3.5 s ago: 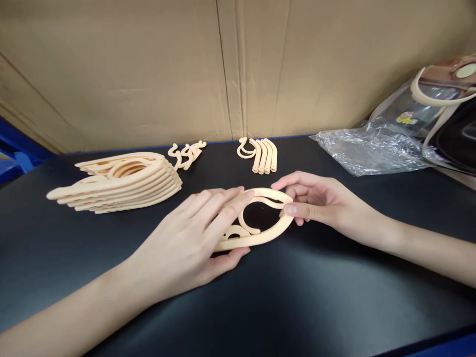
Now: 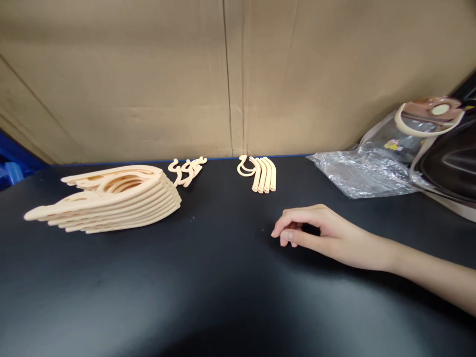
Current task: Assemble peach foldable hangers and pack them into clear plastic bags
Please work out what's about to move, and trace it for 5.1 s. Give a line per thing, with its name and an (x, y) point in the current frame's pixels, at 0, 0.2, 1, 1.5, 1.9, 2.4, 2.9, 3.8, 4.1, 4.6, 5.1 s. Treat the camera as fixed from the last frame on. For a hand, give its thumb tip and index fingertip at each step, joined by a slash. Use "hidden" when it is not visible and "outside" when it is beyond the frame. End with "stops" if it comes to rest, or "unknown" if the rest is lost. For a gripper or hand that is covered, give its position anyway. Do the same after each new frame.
peach hanger hook: (245, 171) (245, 171) (230, 179) (236, 237) (247, 242) (243, 241) stops
peach curved hanger arm: (267, 174) (267, 174) (284, 179) (287, 226) (280, 229) (271, 232) (280, 227) (268, 218) stops
peach curved hanger arm: (273, 173) (273, 173) (291, 178) (296, 225) (295, 225) (295, 226) (285, 222) (273, 215) stops
peach S-shaped hanger end piece: hidden hidden hidden hidden hidden hidden hidden hidden hidden (213, 155) (259, 237)
right hand: (281, 236)/(276, 244) (281, 219)/(270, 210) (291, 224)/(279, 204) (312, 279)/(298, 295) unknown

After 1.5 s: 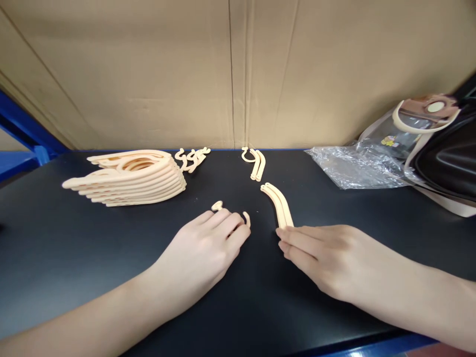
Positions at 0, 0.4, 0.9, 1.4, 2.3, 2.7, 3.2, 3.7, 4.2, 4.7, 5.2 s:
peach hanger hook: (232, 214) (242, 220) stops
peach curved hanger arm: (277, 206) (271, 208) (264, 211) (273, 207) (261, 199) stops
peach curved hanger arm: (284, 204) (284, 205) (284, 205) (275, 201) (264, 195) stops
peach S-shaped hanger end piece: hidden hidden hidden hidden hidden hidden (213, 143) (247, 212) (252, 246) (248, 260) (251, 257)
peach S-shaped hanger end piece: hidden hidden hidden hidden hidden hidden hidden (246, 194) (252, 224) (250, 242) (250, 233)
left hand: (235, 231)/(243, 233) (236, 231)/(246, 239) (201, 157)/(193, 165) (197, 167)/(194, 171) (201, 168)/(189, 161) (201, 167)/(189, 158) (218, 155)/(204, 167) (237, 218)/(227, 240) (231, 240)/(231, 270) (231, 249)/(218, 267) (244, 275)/(249, 263)

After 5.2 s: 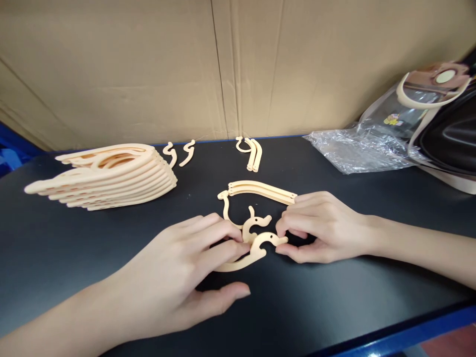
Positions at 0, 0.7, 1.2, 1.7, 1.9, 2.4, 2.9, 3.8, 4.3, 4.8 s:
peach hanger hook: (234, 215) (234, 215) (237, 216) (240, 220) (240, 216) (242, 215) (243, 211) (278, 162) (290, 165) (291, 165)
peach curved hanger arm: (260, 191) (260, 191) (260, 191) (260, 191) (260, 191) (260, 191) (260, 191) (260, 191) (260, 191) (270, 192)
peach S-shaped hanger end piece: (249, 229) (255, 229) (244, 246) stops
left hand: (244, 276)/(250, 262) (234, 257)/(262, 244) (224, 227)/(240, 213) (225, 224)/(228, 227) (223, 217)/(227, 218) (226, 212)/(230, 215) (229, 215)/(233, 213) (275, 207)/(257, 213) (241, 194)/(233, 191) (237, 194)/(227, 195)
right hand: (277, 244)/(284, 240) (273, 242)/(273, 227) (276, 253)/(274, 228) (277, 230)/(274, 218) (281, 238)/(260, 208) (280, 271)/(256, 235) (274, 252)/(251, 220) (299, 207)/(291, 183) (295, 167)/(280, 169) (292, 167)/(279, 173)

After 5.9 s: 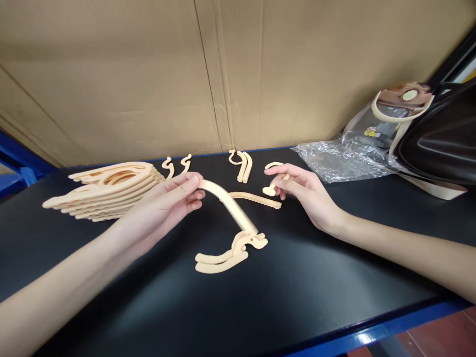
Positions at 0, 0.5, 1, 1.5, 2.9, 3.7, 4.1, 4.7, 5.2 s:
peach hanger hook: (275, 178) (262, 180) (249, 185) (243, 200) (245, 202) (247, 198) (248, 200) (249, 200) (199, 182)
peach curved hanger arm: (229, 201) (159, 223) (189, 221) (191, 242) (198, 222) (193, 221) (189, 225) (190, 226) (163, 259)
left hand: (201, 178)/(200, 186) (195, 182)/(206, 202) (217, 218)/(224, 214) (215, 233)/(201, 251) (228, 230)/(233, 227) (229, 230)/(232, 221) (230, 230)/(232, 218) (228, 228)/(231, 218) (213, 213)/(215, 204)
right hand: (274, 182)/(265, 175) (259, 191)/(253, 174) (245, 199)/(245, 198) (240, 216)/(243, 215) (244, 214)/(238, 207) (243, 215)/(249, 213) (243, 215)/(248, 214) (241, 216)/(248, 221) (251, 200)/(245, 181)

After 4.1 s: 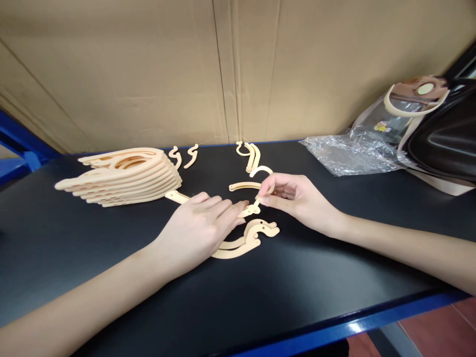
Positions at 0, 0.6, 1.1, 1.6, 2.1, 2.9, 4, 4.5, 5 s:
peach hanger hook: (263, 186) (263, 187) (214, 166) (220, 179) (231, 185) (229, 185) (226, 183) (243, 186) (246, 185)
peach curved hanger arm: (208, 206) (209, 208) (193, 234) (194, 236) (193, 232) (201, 240) (200, 235) (171, 222) (182, 220)
peach curved hanger arm: (246, 184) (246, 184) (257, 186) (257, 190) (249, 205) (257, 211) (262, 211) (259, 208) (258, 188)
left hand: (244, 216)/(243, 206) (242, 214)/(242, 205) (229, 198)/(229, 190) (229, 191)/(233, 201) (231, 192)/(241, 200) (241, 207)/(240, 211) (242, 209)/(240, 210) (242, 221)/(235, 207) (251, 229)/(240, 216)
right hand: (257, 201)/(262, 201) (255, 203)/(262, 208) (262, 189)/(256, 170) (271, 190)/(258, 192) (255, 211)/(267, 214) (254, 218)/(272, 213) (252, 216)/(273, 216) (250, 219)/(266, 204) (256, 219)/(250, 207)

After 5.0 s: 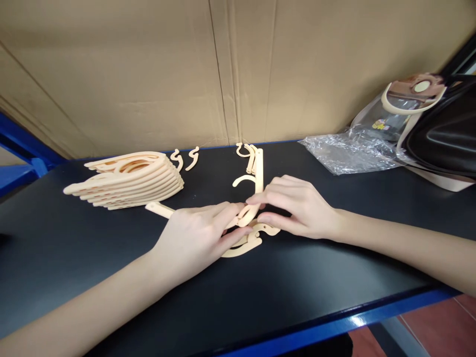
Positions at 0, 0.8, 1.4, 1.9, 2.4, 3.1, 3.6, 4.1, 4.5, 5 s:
peach hanger hook: (246, 185) (260, 186) hidden hidden hidden (255, 183) (259, 173) (260, 176) (261, 178) (262, 180)
peach curved hanger arm: (186, 220) (257, 209) (256, 215) (256, 214) (258, 213) (254, 207) (254, 203) (254, 207) stops
peach curved hanger arm: (258, 188) (257, 177) (251, 185) (251, 185) (252, 184) (255, 175) (265, 163) (264, 163) (265, 167) (266, 172)
peach S-shaped hanger end piece: (246, 247) (246, 247) (256, 241) (246, 210) (239, 208) (226, 201) (226, 206) (228, 211) (233, 213) (233, 216)
left hand: (252, 228)/(242, 216) (238, 214)/(247, 204) (256, 248)/(253, 239) (211, 209)/(237, 205) (241, 215)/(227, 218) (224, 203)/(216, 219) (237, 210)/(216, 223) (239, 215)/(216, 226) (245, 218)/(219, 225) (243, 215)/(218, 220)
right hand: (257, 219)/(250, 207) (275, 182)/(266, 192) (258, 204)/(254, 204) (258, 210)/(251, 205) (255, 215)/(253, 207) (256, 208)/(258, 210) (258, 205)/(262, 209) (258, 209)/(261, 212) (257, 212)/(265, 211) (257, 212)/(267, 210)

